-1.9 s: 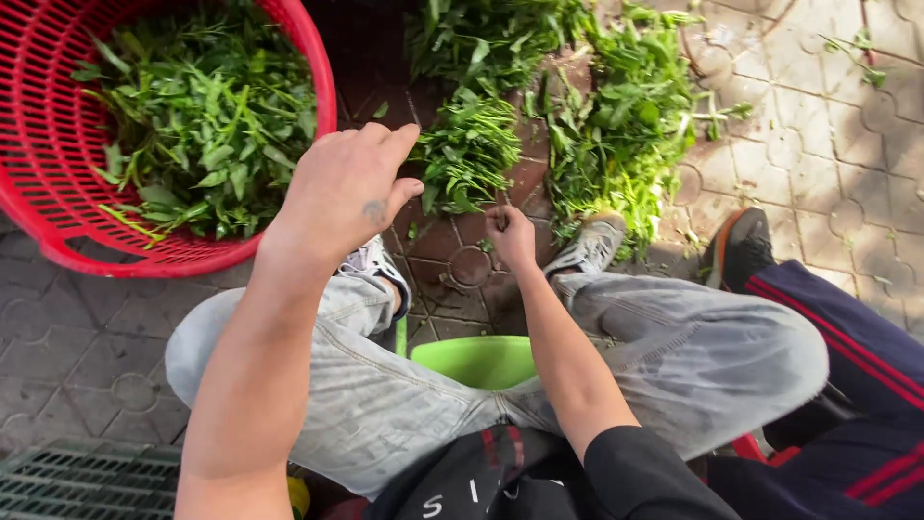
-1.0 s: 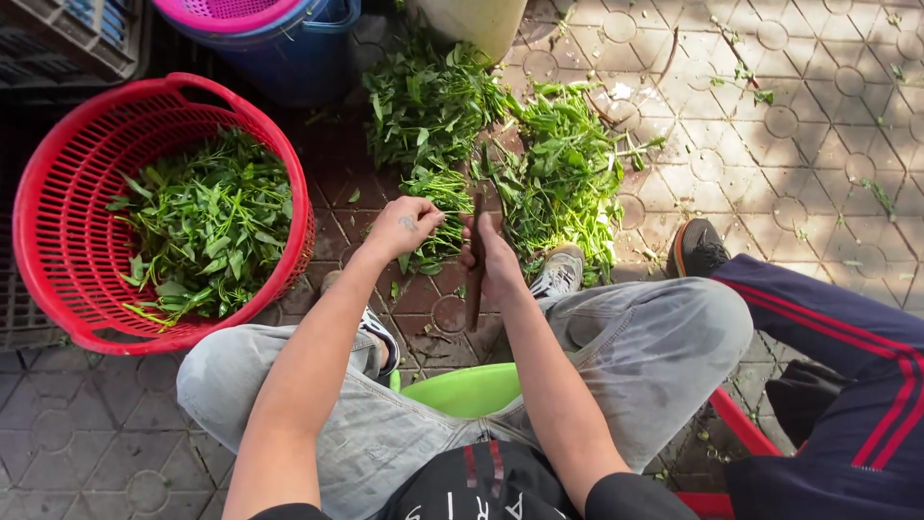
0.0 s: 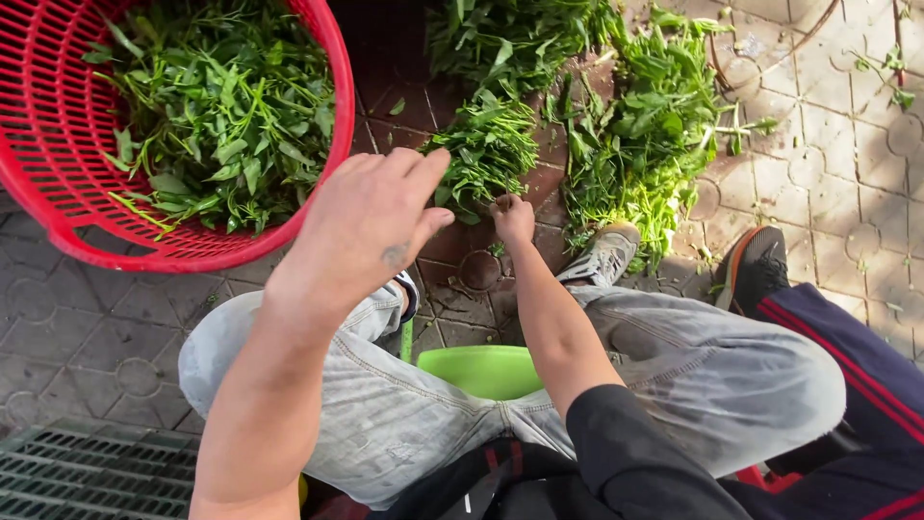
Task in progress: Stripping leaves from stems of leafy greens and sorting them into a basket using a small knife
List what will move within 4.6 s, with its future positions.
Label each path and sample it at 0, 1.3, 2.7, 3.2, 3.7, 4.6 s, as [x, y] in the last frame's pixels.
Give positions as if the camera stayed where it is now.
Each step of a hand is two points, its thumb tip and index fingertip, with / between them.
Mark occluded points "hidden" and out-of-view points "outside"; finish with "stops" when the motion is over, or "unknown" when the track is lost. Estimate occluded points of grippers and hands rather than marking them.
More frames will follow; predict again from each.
small knife: [505, 211] [580, 222] [595, 229] [576, 209] [556, 205] [606, 228]
leafy green sprig: [479, 199] [528, 206] [532, 222] [521, 225] [514, 216] hidden
left hand: [446, 216]/[445, 157] [526, 195]/[523, 192] [538, 215]/[545, 230] [519, 198]/[530, 175] [507, 205]/[512, 197] [314, 98]/[298, 75]
right hand: [488, 203]/[496, 199] [646, 188]/[613, 183] [581, 192]/[583, 169] [538, 197]/[551, 184] [527, 204]/[534, 205] [634, 190]/[651, 192]

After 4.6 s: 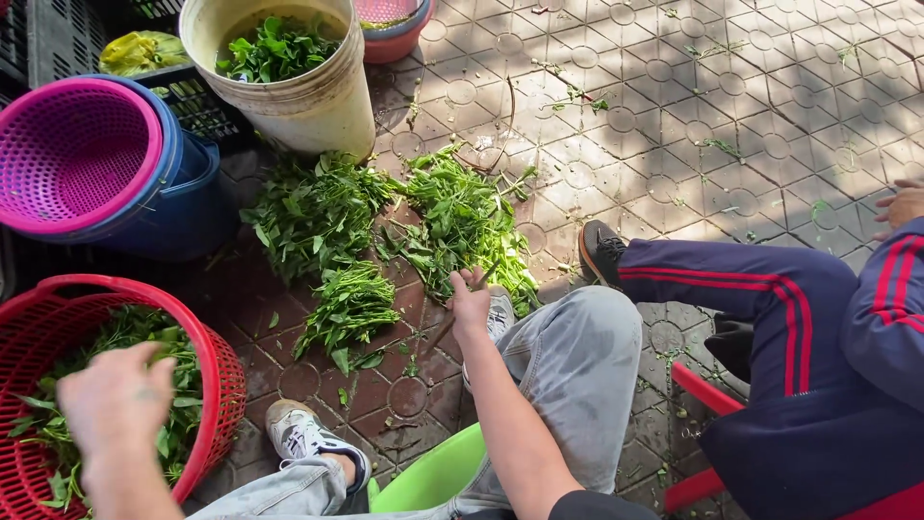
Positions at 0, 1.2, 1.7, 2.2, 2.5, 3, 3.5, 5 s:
small knife: [459, 306] [436, 342] [416, 345] [426, 313] [427, 306] [404, 329] [456, 292] [431, 306]
leafy green sprig: [361, 358] [361, 358] [363, 359] [327, 343] [344, 340] [347, 331] [344, 331] [288, 312]
left hand: [177, 359]/[163, 352] [270, 371]/[259, 334] [272, 370]/[256, 335] [303, 336]/[306, 324] [339, 323]/[339, 320] [353, 300]/[346, 306] [359, 296]/[361, 295] [304, 301]/[308, 297]
right hand: [450, 272]/[474, 264] [418, 331]/[418, 324] [403, 314]/[408, 317] [399, 291]/[404, 293] [407, 274]/[411, 281] [389, 288]/[379, 298] [455, 246]/[454, 251] [403, 279]/[409, 280]

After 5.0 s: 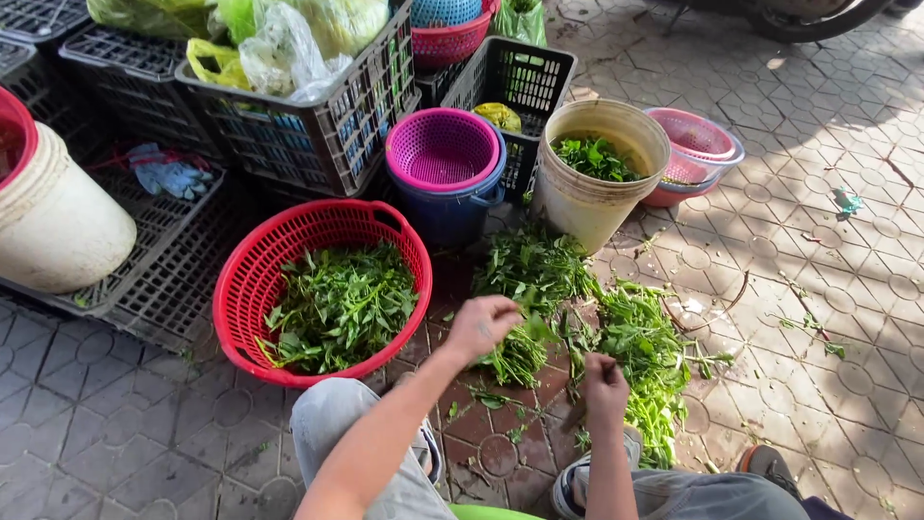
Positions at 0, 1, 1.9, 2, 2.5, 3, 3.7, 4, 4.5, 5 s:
small knife: [592, 393] [539, 427] [563, 388] [559, 396] [557, 413] [546, 403] [559, 390] [533, 395] [543, 392] [544, 444]
leafy green sprig: [531, 315] [394, 223] hidden hidden hidden hidden hidden hidden hidden hidden
leafy green sprig: hidden [495, 398] [526, 366] [524, 366] [431, 297] hidden hidden hidden hidden hidden
leafy green sprig: hidden hidden hidden hidden hidden [500, 376] [512, 368] [504, 371] [509, 358] [406, 279]
left hand: [519, 317]/[521, 317] [429, 288]/[424, 263] [529, 360]/[523, 357] [532, 354]/[525, 353] [446, 318]/[433, 299] [460, 340]/[460, 300] [504, 356]/[502, 353] [496, 344]/[495, 345] [496, 347]/[497, 352] [405, 297]/[392, 278]
right hand: [585, 356]/[587, 360] [528, 395]/[528, 393] [565, 353]/[550, 353] [588, 352]/[550, 351] [590, 365]/[574, 380] [514, 379]/[523, 378] [537, 366]/[539, 363] [512, 396]/[517, 388] [548, 352]/[543, 347] [563, 398]/[557, 404]

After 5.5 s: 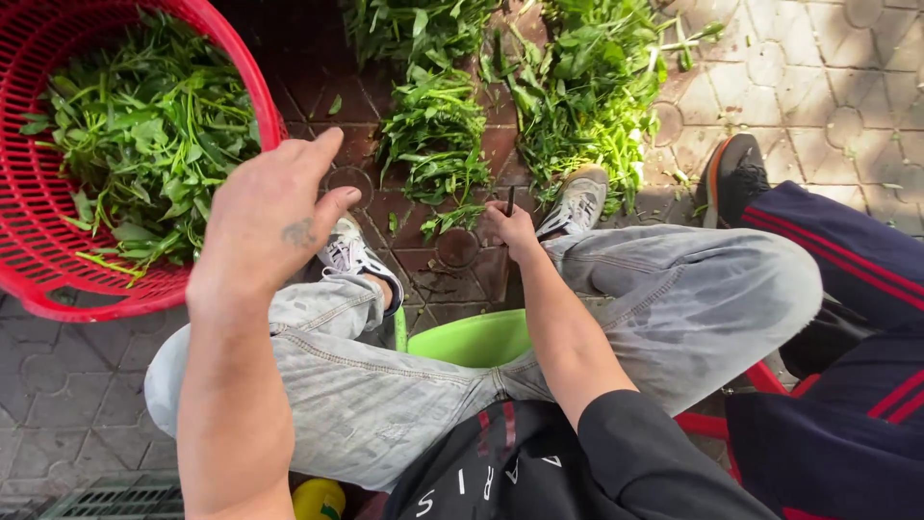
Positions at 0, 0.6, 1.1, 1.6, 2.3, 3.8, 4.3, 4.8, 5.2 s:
small knife: [508, 231] [504, 197] [517, 195] [533, 183] [514, 187] [495, 201] [497, 219] [527, 196] [466, 182]
leafy green sprig: [459, 217] [461, 194] [472, 196] hidden hidden hidden hidden hidden hidden
leafy green sprig: hidden hidden hidden hidden hidden [437, 199] [457, 177] [454, 203] [416, 162]
left hand: [356, 196]/[340, 136] [458, 181]/[460, 175] [462, 170]/[468, 169] [239, 153]/[204, 128] [457, 152]/[455, 145] [413, 180]/[403, 165] [443, 163]/[441, 167] [436, 175]/[444, 179] [398, 141]/[410, 155]
right hand: [488, 207]/[487, 208] [471, 168]/[470, 168] [476, 162]/[478, 159] [519, 173]/[520, 148] [482, 168]/[486, 159] [463, 203]/[465, 192] [495, 150]/[481, 164] [557, 129]/[545, 136] [434, 139]/[434, 130]

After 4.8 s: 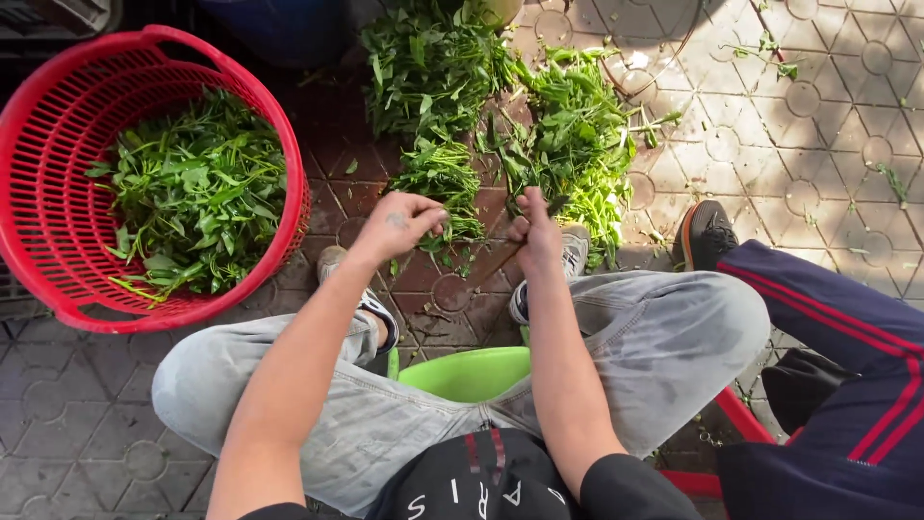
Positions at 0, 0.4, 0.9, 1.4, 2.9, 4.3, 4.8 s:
small knife: [517, 243] [460, 221] [527, 185] [498, 218] [502, 223] [479, 219] [498, 219]
leafy green sprig: [450, 240] [418, 202] hidden hidden hidden hidden hidden
left hand: [436, 215]/[442, 219] [405, 183]/[414, 195] [268, 160]/[263, 151] [455, 198]/[456, 180] [429, 212]/[426, 199] [352, 216]/[342, 169] [437, 220]/[441, 194]
right hand: [542, 185]/[532, 192] [434, 184]/[435, 178] [500, 172]/[507, 177] [474, 193]/[475, 193] [474, 201]/[474, 199] [470, 222]/[471, 220] [464, 203]/[462, 195]

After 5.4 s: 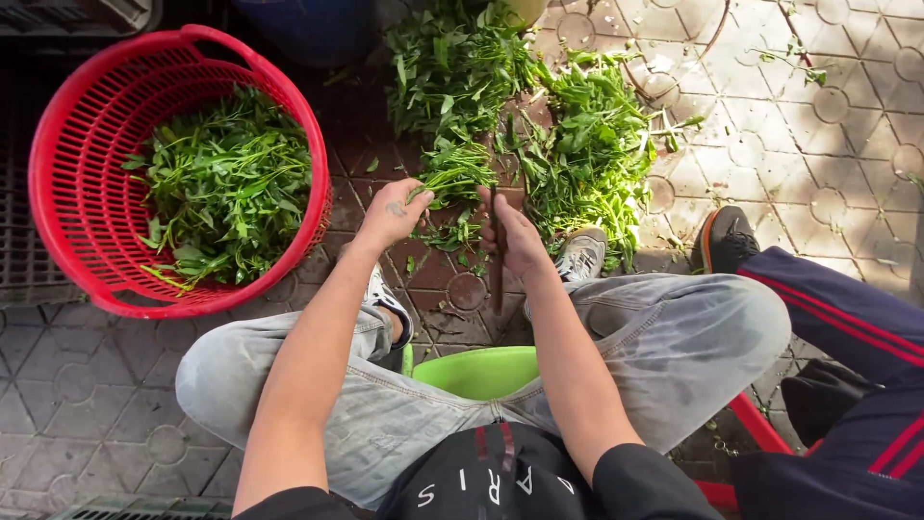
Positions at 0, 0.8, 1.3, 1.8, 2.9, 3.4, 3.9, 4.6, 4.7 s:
small knife: [495, 246] [549, 234] [529, 227] [562, 220] [535, 231] [503, 228] [516, 225] [497, 241] [532, 220]
small bunch of leafy greens: [445, 194] [471, 223] [465, 216] [454, 217] [225, 144] hidden hidden hidden hidden
left hand: [430, 195]/[430, 199] [475, 203]/[472, 222] [476, 202]/[474, 218] [456, 180]/[465, 187] [252, 172]/[161, 112] [369, 207]/[356, 163] [467, 214]/[466, 207] [478, 204]/[480, 208] [476, 200]/[480, 206]
right hand: [500, 194]/[482, 190] [574, 172]/[556, 189] [505, 190]/[503, 186] [588, 172]/[599, 168] [533, 222]/[533, 208] [488, 228]/[489, 226] [491, 202]/[490, 204] [539, 175]/[521, 174] [579, 176]/[549, 174]

